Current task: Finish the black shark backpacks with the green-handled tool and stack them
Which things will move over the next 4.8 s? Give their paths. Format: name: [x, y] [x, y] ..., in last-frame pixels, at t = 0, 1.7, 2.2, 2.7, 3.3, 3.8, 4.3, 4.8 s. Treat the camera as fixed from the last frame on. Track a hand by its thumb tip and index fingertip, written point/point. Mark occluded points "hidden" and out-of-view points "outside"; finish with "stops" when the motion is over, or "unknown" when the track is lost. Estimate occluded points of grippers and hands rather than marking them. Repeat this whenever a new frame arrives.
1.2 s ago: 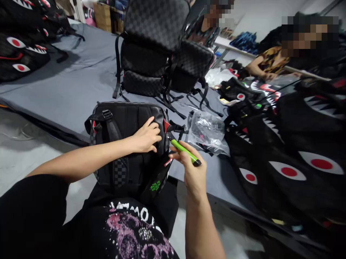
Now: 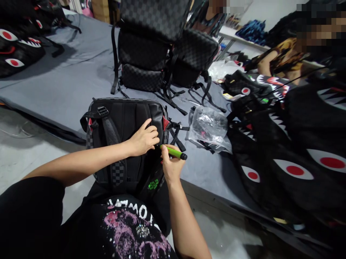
black checkered shark backpack: [128, 145] [128, 149] [114, 158] [135, 175] [135, 163] [138, 169] [144, 174] [143, 171]
green-handled pen tool: [174, 153] hidden hidden hidden [149, 161] [157, 159] [155, 157] [164, 157]
left hand: [155, 146]/[155, 142] [152, 147]/[154, 142] [139, 154]/[132, 144] [148, 158]/[150, 149] [143, 135]/[145, 115] [140, 144]/[151, 115] [138, 143]/[156, 119] [141, 140]/[156, 119]

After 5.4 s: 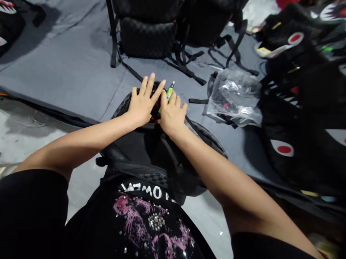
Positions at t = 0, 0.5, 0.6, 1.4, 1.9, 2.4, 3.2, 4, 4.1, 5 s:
black checkered shark backpack: [157, 147] [161, 151] [161, 150] [161, 150] [165, 150] [164, 150] [156, 150] [151, 150] stops
green-handled pen tool: [169, 94] [172, 105] [172, 105] [177, 108] [171, 99] [172, 98] [162, 122] [160, 123] stops
left hand: [156, 117]/[164, 82] [147, 118]/[163, 87] [147, 117]/[162, 87] [153, 119]/[170, 89] [146, 122]/[161, 87] [150, 116]/[162, 86] [148, 115]/[156, 89] [148, 115]/[157, 89] [149, 115]/[156, 89] [147, 110]/[156, 89]
right hand: [158, 118]/[163, 93] [160, 122]/[168, 98] [160, 122]/[168, 98] [161, 121]/[172, 100] [156, 119]/[166, 94] [154, 116]/[165, 93] [158, 123]/[156, 120] [158, 126]/[152, 122] [158, 126]/[152, 121] [156, 124]/[150, 120]

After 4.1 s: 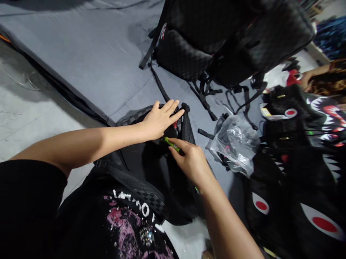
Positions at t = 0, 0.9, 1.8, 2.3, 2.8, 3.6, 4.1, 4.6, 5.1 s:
black checkered shark backpack: [154, 167] [154, 166] [153, 167] [151, 159] [148, 158] [166, 179] [170, 177] [168, 174] [167, 174]
green-handled pen tool: [174, 145] [174, 144] [174, 144] [177, 146] [169, 146] [167, 144] [192, 117] [167, 97] [171, 100]
left hand: [164, 131]/[183, 110] [165, 126]/[182, 110] [164, 127]/[182, 111] [168, 123]/[182, 111] [150, 138]/[174, 100] [144, 131]/[173, 102] [145, 127]/[173, 98] [147, 123]/[164, 89] [145, 125]/[169, 95]
right hand: [172, 147]/[167, 140] [171, 145]/[165, 138] [173, 146]/[166, 139] [172, 144]/[168, 140] [166, 146]/[163, 142] [165, 145]/[162, 137] [182, 131]/[180, 118] [153, 123]/[165, 103] [154, 124]/[169, 103]

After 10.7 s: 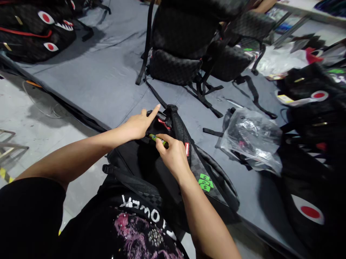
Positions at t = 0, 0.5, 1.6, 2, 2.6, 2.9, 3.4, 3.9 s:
black checkered shark backpack: [165, 171] [164, 173] [169, 176] [168, 175] [171, 189] [158, 182] [150, 174] [153, 173]
green-handled pen tool: [158, 140] [156, 140] [252, 164] [285, 174] [219, 167] [194, 146] [164, 150] [168, 137]
small black and pink tag card: hidden hidden [242, 155] [261, 161] [184, 150] [172, 131] [161, 130] [156, 131]
left hand: [143, 129]/[159, 105] [143, 128]/[158, 105] [145, 126]/[156, 104] [149, 127]/[156, 104] [178, 150]/[172, 153] [132, 128]/[131, 119] [133, 139]/[129, 124] [133, 140]/[129, 124]
right hand: [157, 140]/[154, 136] [156, 137]/[151, 134] [264, 167]/[255, 164] [270, 168]/[265, 164] [192, 158]/[190, 162] [187, 142]/[182, 140] [172, 139]/[162, 139] [168, 135]/[162, 131]

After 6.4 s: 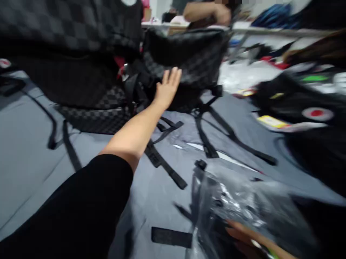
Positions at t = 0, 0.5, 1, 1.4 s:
black checkered shark backpack: [184, 61] [187, 86] hidden hidden
green-handled pen tool: hidden hidden [44, 227] [22, 190]
left hand: [175, 87]/[182, 72] [37, 182]/[40, 168] outside outside

